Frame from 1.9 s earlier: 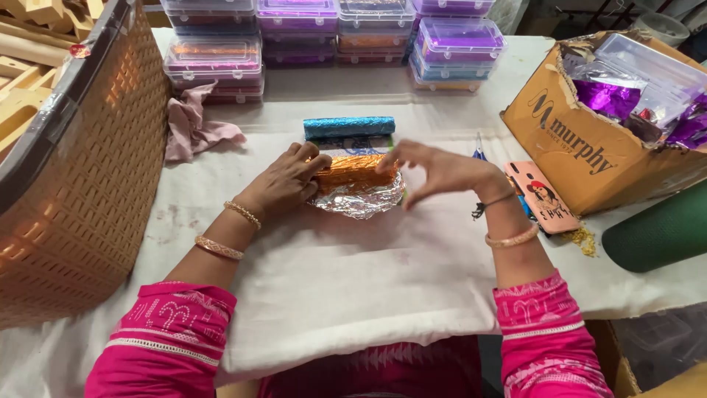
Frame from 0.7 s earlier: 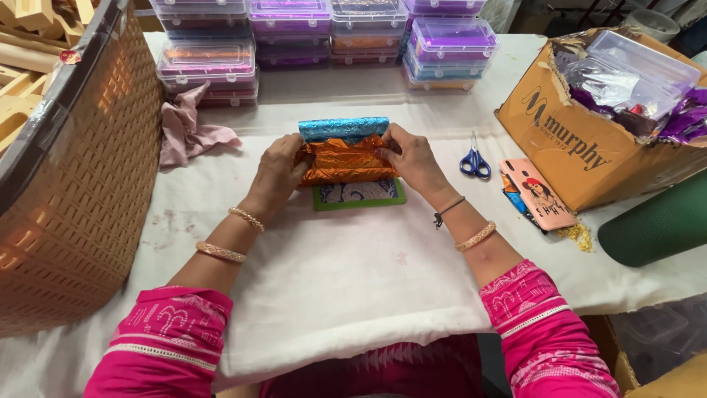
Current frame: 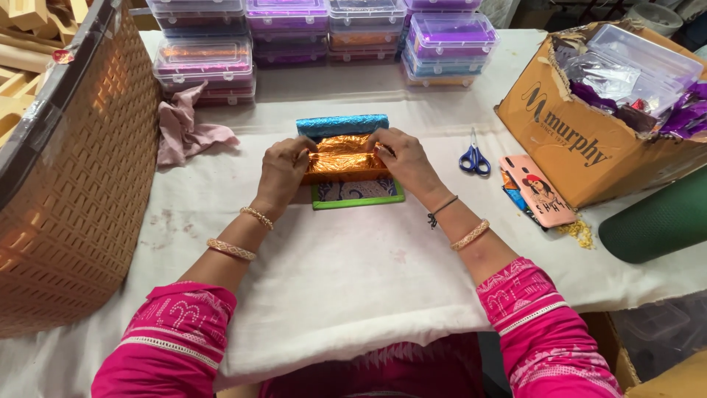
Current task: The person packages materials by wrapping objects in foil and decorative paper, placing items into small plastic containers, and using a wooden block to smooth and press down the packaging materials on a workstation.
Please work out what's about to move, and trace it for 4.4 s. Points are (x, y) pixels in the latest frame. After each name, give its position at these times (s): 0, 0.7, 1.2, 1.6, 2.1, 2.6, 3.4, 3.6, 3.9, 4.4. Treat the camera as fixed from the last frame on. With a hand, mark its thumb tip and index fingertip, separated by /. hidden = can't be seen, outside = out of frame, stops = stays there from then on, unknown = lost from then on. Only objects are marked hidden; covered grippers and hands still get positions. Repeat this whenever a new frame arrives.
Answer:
orange foil-wrapped roll: (345, 164) (340, 170) (349, 167) (352, 168) (347, 161) (350, 148) (367, 150) (375, 155) (379, 162) (377, 176)
left hand: (309, 151)/(314, 150) (293, 154)/(299, 156) (328, 169)/(342, 153) (337, 175)/(345, 155) (319, 163)/(308, 141) (323, 153)/(308, 144) (321, 156)/(302, 138) (319, 155)/(297, 141) (314, 154)/(295, 148) (323, 159)/(305, 153)
right hand: (374, 150)/(369, 146) (380, 154)/(367, 153) (381, 154)/(370, 153) (389, 137)/(386, 130) (374, 164)/(378, 147) (380, 144)/(394, 131) (393, 134)/(413, 120) (419, 128)/(432, 115) (446, 173)/(457, 157) outside

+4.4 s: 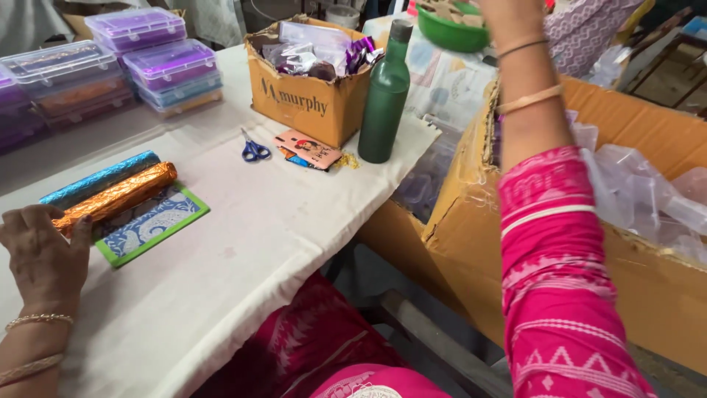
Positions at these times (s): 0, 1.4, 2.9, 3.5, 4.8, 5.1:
orange foil-wrapped roll: (115, 199) (99, 196) stops
clear plastic hinged box: hidden hidden (524, 52) (99, 201) (144, 223) (130, 213)
pink cloth: outside outside outside outside (139, 172) (168, 169)
left hand: (85, 225)/(55, 230) (99, 239)/(80, 228) (107, 239)/(93, 226) (42, 222)/(57, 223) (107, 226)/(103, 194) (133, 247)/(94, 208)
right hand: (470, 33)/(485, 22) (506, 123)/(511, 111) (521, 53)/(522, 39) (142, 212)/(93, 213) (131, 178)/(115, 152) (156, 175)/(154, 168)

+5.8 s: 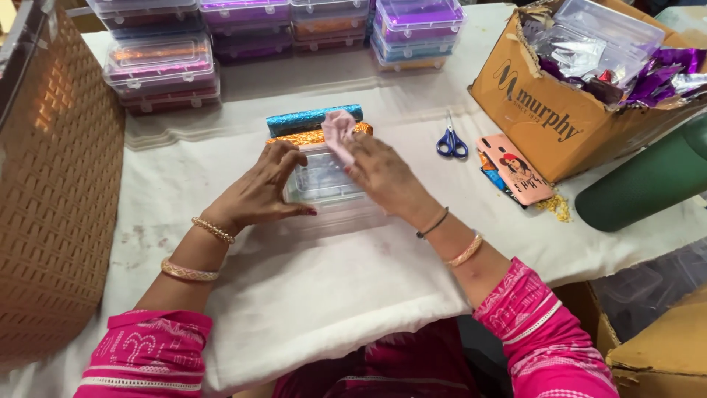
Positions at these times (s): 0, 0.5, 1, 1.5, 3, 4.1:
clear plastic hinged box: (327, 179) (337, 175) (338, 171) (335, 183) (339, 211) (321, 179)
pink cloth: (340, 135) (356, 134) (389, 123) (412, 83) (298, 184) (353, 157)
left hand: (316, 216)/(305, 168) (313, 213)/(305, 169) (305, 191)/(303, 162) (284, 142)/(282, 150) (292, 150)/(287, 151) (287, 139)/(267, 130)
right hand: (343, 172)/(341, 148) (374, 149)/(359, 138) (402, 124)/(391, 116) (421, 126)/(415, 118) (337, 196)/(320, 191) (362, 145)/(362, 123)

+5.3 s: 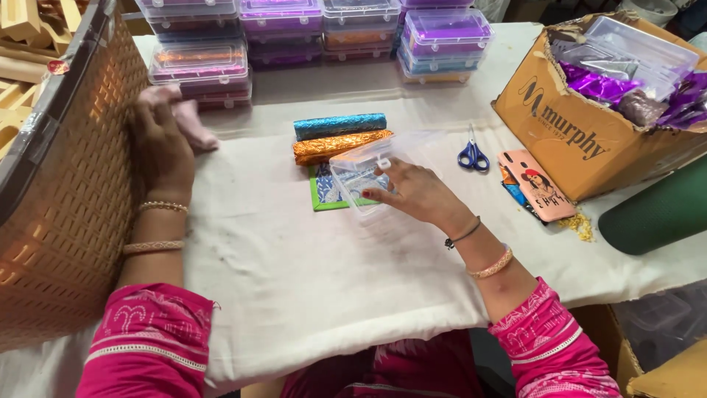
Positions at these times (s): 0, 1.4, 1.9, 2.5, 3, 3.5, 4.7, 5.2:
orange foil-wrapped roll: (342, 146) (357, 143) (352, 146) (305, 96) (355, 127) (359, 156) (345, 161) (347, 162)
clear plastic hinged box: (378, 182) (398, 175) (405, 179) (394, 171) (357, 172) (357, 182) (347, 181) (350, 181)
pink cloth: (186, 116) (184, 140) stops
left hand: (178, 114)/(170, 100) (344, 161)/(338, 145) (344, 162)/(338, 143) (294, 115)/(285, 93) (340, 138)/(334, 120) (347, 170)/(341, 152) (315, 140)/(305, 137) (311, 162)/(307, 157)
right hand: (365, 193)/(375, 166) (383, 182)/(400, 128) (410, 183)/(411, 130) (419, 158)/(426, 113) (395, 153)/(400, 108) (389, 166)/(393, 114) (381, 167)/(384, 120) (380, 163)/(378, 128)

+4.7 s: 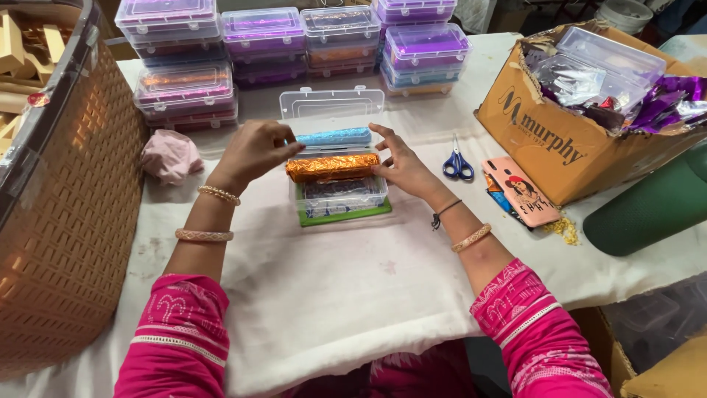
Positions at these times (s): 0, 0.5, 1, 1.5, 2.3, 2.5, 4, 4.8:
orange foil-wrapped roll: (333, 166) (334, 167) (338, 165) (339, 164) (337, 163) (338, 164) (341, 167) (385, 168)
clear plastic hinged box: (338, 186) (341, 186) (341, 186) (341, 186) (341, 183) (341, 184) (346, 185) (392, 180)
left hand: (304, 147)/(295, 145) (302, 169)/(298, 164) (297, 166)/(298, 159) (294, 158)/(295, 155) (300, 159)/(292, 152) (299, 156)/(294, 154) (302, 154)/(304, 151) (331, 155)/(323, 126)
right hand: (371, 170)/(371, 125) (370, 167)/(366, 133) (374, 165)/(369, 150) (375, 165)/(370, 151) (375, 165)/(371, 152) (376, 165)/(371, 151) (377, 163)/(376, 150) (423, 163)/(416, 148)

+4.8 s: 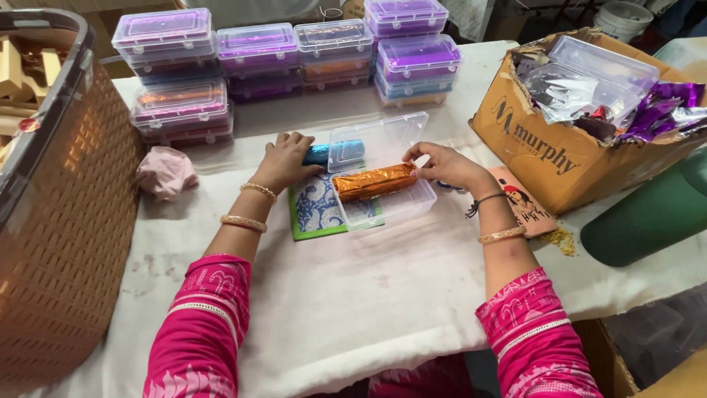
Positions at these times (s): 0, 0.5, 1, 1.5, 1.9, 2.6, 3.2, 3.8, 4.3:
orange foil-wrapped roll: (376, 182) (378, 184) (358, 171) (357, 176) (360, 159) (349, 158) stops
blue foil-wrapped roll: (321, 154) (321, 153) (260, 89) (357, 156) (364, 174) (357, 178) (357, 181) (354, 181) (352, 183)
clear plastic hinged box: (383, 193) (385, 197) (363, 183) (351, 186) (352, 192) stops
left hand: (322, 170)/(313, 142) (318, 165)/(310, 152) (252, 115)/(233, 105) (339, 169)/(330, 154) (352, 188)/(346, 171) (352, 191)/(344, 174) (352, 192)/(346, 173) (346, 185)/(340, 161) (317, 188)/(321, 173)
right hand: (413, 176)/(406, 162) (414, 178)/(406, 162) (395, 172)/(391, 153) (385, 165)/(385, 147) (392, 149)/(384, 152) (382, 169)/(385, 167) (381, 175)/(383, 165) (382, 183)/(385, 170) (380, 183)/(384, 171)

